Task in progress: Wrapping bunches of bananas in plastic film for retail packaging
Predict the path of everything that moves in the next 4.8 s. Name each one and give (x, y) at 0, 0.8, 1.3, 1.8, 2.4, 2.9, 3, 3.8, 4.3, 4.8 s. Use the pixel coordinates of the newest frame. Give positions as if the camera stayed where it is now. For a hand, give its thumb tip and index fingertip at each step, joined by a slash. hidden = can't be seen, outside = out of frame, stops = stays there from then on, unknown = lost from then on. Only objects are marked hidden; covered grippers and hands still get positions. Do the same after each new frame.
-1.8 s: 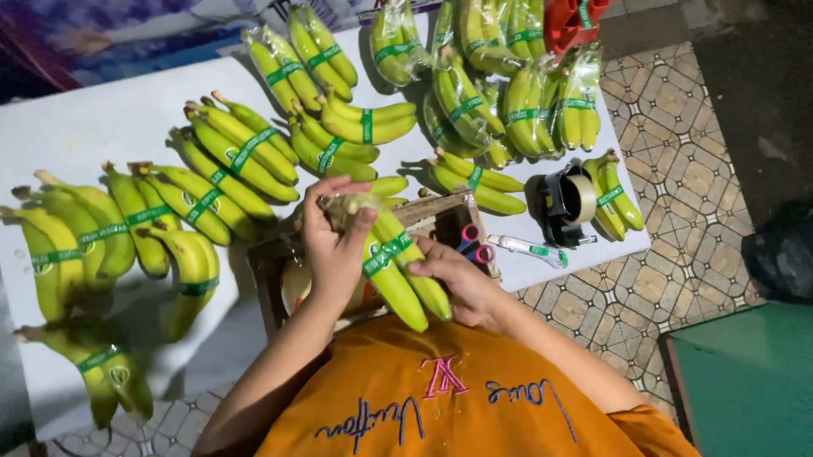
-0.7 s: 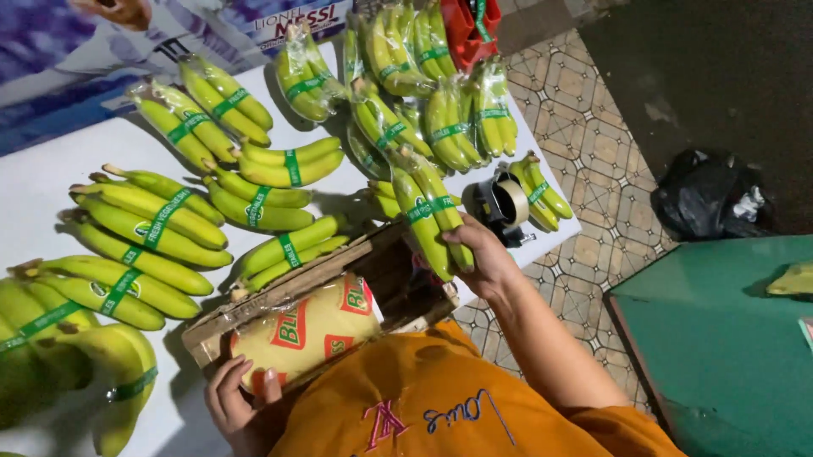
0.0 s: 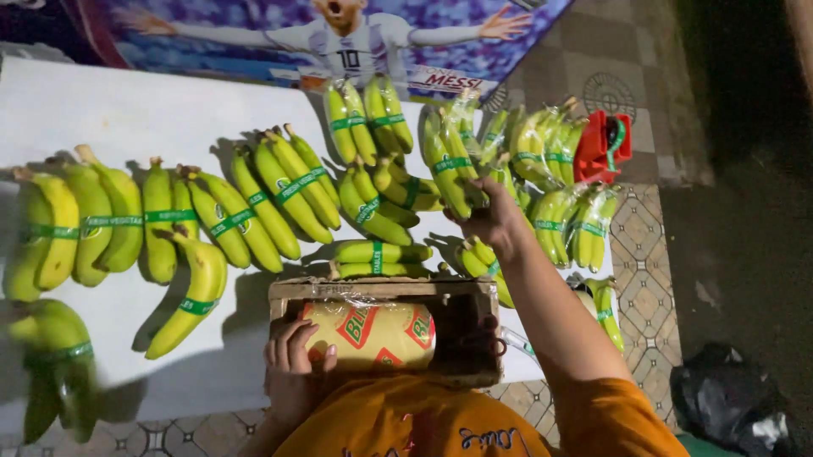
film-wrapped banana bunch with green band: (451, 163) (425, 131) (429, 147) stops
yellow-green banana bunch with green band: (44, 231) (44, 231) (44, 231) (44, 231) (44, 231) (44, 231) (44, 231) (17, 200) (41, 208) (426, 287)
pink and blue scissors: (490, 335) (490, 335) (490, 335) (490, 335) (490, 335) (490, 335) (490, 335) (480, 314) (474, 302) (487, 303)
left hand: (329, 347)/(313, 327) (338, 353)/(319, 326) (334, 346)/(321, 324) (333, 349)/(321, 327) (334, 350)/(323, 326) (179, 293)/(137, 272) (97, 265)/(65, 242) (66, 223)/(3, 212) (102, 250)/(55, 213) (446, 348)/(388, 276)
right hand: (472, 186)/(459, 180) (452, 138)/(456, 152) (467, 174)/(465, 176) (484, 258)/(485, 251) (517, 289)/(518, 281) (546, 291)/(555, 285) (562, 291)/(572, 285) (503, 348)/(500, 324) (476, 334)/(464, 323) (440, 322)/(459, 268)

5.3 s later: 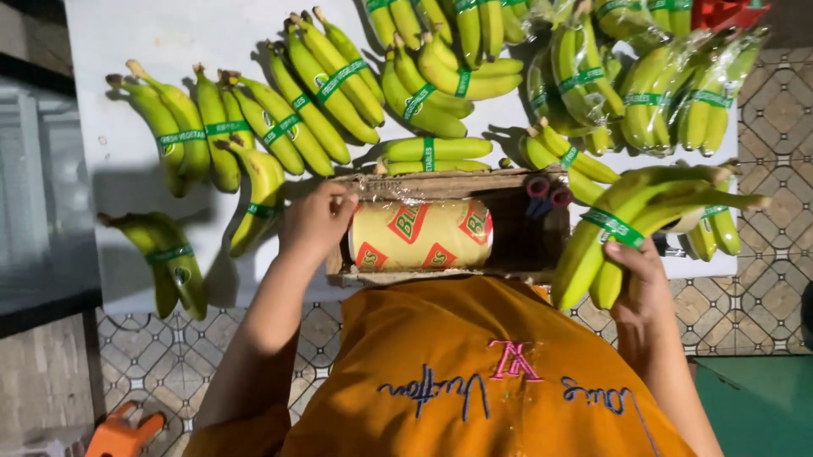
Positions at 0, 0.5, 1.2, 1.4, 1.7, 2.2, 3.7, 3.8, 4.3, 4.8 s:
yellow-green banana bunch with green band: (616, 228) (559, 238) (562, 251) (594, 244) (630, 236) (588, 224) stops
roll of Bliss plastic film: (419, 235) (420, 233) (422, 232) (423, 234) (420, 233) (424, 233) (430, 234) (433, 235) (435, 242) (442, 236)
left hand: (364, 203)/(352, 197) (366, 196)/(360, 208) (368, 191)/(368, 186) (366, 192)/(365, 187) (366, 186)/(360, 183) (363, 188)/(361, 189) (353, 184)/(354, 191) (354, 176)/(356, 182) (366, 178)/(373, 180) (371, 194)/(376, 196)
right hand: (597, 246)/(609, 214) (561, 249)/(575, 213) (570, 261)/(567, 225) (597, 249)/(608, 221) (624, 241)/(650, 219) (593, 229)/(614, 206) (505, 179)/(500, 187) (516, 170)/(510, 177) (443, 221)/(437, 196) (452, 194)/(452, 194)

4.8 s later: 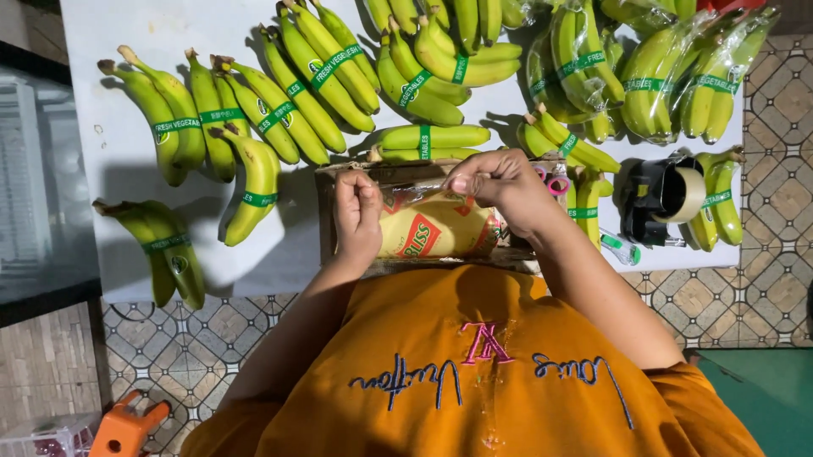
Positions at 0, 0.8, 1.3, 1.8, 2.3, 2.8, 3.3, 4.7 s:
yellow-green banana bunch with green band: (584, 211) (584, 211) (584, 211) (626, 218) (502, 213) (425, 189) (436, 199) (438, 199)
roll of Bliss plastic film: (436, 226) (452, 221) (438, 225) (437, 222) (423, 233) (418, 233) (399, 236) (399, 236)
left hand: (365, 184)/(370, 186) (464, 226)/(451, 188) (450, 191)/(452, 225) (433, 147)/(460, 174) (439, 29)/(476, 53) (474, 45)/(501, 65) (440, 170)/(457, 143) (432, 211)/(430, 96)
right hand: (445, 183)/(444, 183) (481, 187)/(462, 145) (616, 196)/(625, 181) (620, 214)/(625, 201) (506, 209)/(501, 176) (427, 177)/(440, 147) (433, 177)/(435, 158) (423, 186)/(429, 169)

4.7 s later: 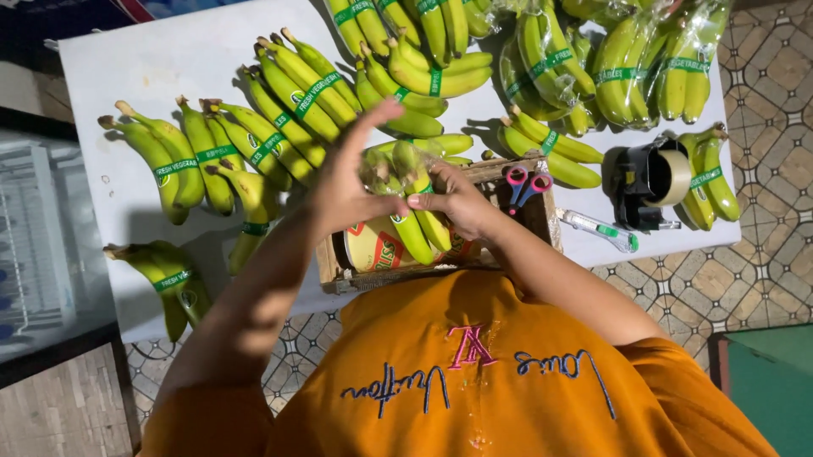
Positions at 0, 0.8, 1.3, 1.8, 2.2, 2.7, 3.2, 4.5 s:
yellow-green banana bunch with green band: (413, 206) (417, 203) (436, 234) (408, 252) (407, 250) (387, 202) (383, 214) (369, 144)
left hand: (409, 217)/(393, 109) (405, 200)/(444, 180) (448, 233)/(487, 235) (446, 287)/(438, 221) (436, 278)/(428, 235) (329, 237)/(340, 221) (395, 222)/(357, 211) (390, 192)/(370, 170)
right hand: (403, 195)/(408, 178) (432, 197)/(444, 199) (441, 143)/(403, 205) (413, 186)/(394, 214) (433, 184)/(413, 192) (431, 217)/(422, 205) (441, 249)/(426, 216) (520, 203)/(512, 192)

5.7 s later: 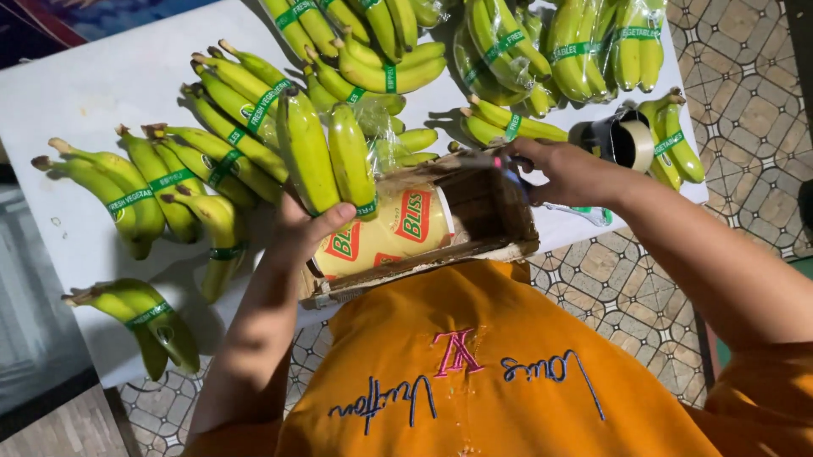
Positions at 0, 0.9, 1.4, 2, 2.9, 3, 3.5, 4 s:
yellow-green banana bunch with green band: (328, 159) (341, 211) (335, 210) (335, 215) (401, 224) (414, 223) (424, 214) (418, 218)
pink and blue scissors: (508, 170) (452, 188) (422, 194) (377, 200) hidden hidden hidden hidden
left hand: (354, 207)/(337, 160) (374, 257)/(352, 206) (368, 259)/(345, 205) (370, 264)/(345, 211) (416, 238)/(424, 238) (422, 228)/(431, 237) (416, 217)/(430, 238) (394, 207)/(404, 207)
right hand: (533, 202)/(513, 163) (465, 203)/(438, 178) (432, 209)/(406, 187) (377, 219)/(367, 195) (526, 212)/(540, 193) (508, 222)/(509, 201) (457, 165)/(438, 154) (420, 171)/(418, 162)

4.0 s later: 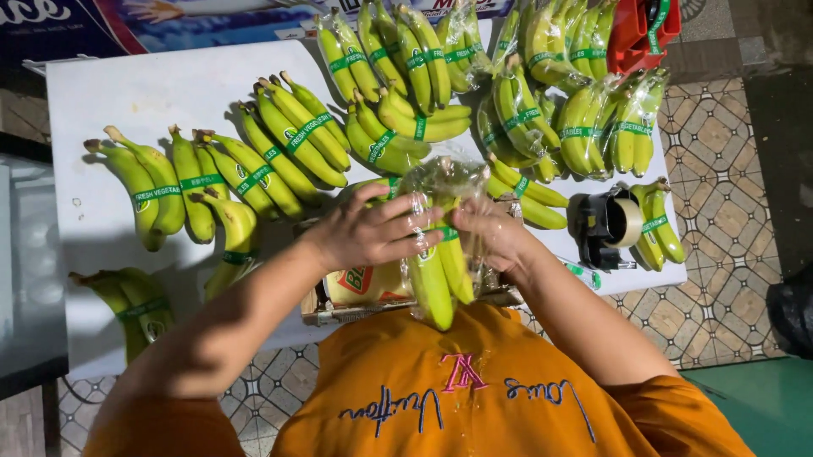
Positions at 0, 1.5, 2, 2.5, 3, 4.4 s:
yellow-green banana bunch with green band: (438, 248) (429, 271) (433, 273) (449, 256) (443, 258) (447, 262)
left hand: (419, 235)/(428, 235) (480, 203)/(465, 213) (488, 219)/(472, 214) (432, 211)/(438, 178) (419, 188)/(414, 192) (439, 232)/(431, 235)
right hand: (448, 206)/(444, 200) (441, 264)/(439, 227) (437, 263)/(443, 216) (469, 232)/(469, 210) (469, 232)/(461, 220) (471, 240)/(479, 233)

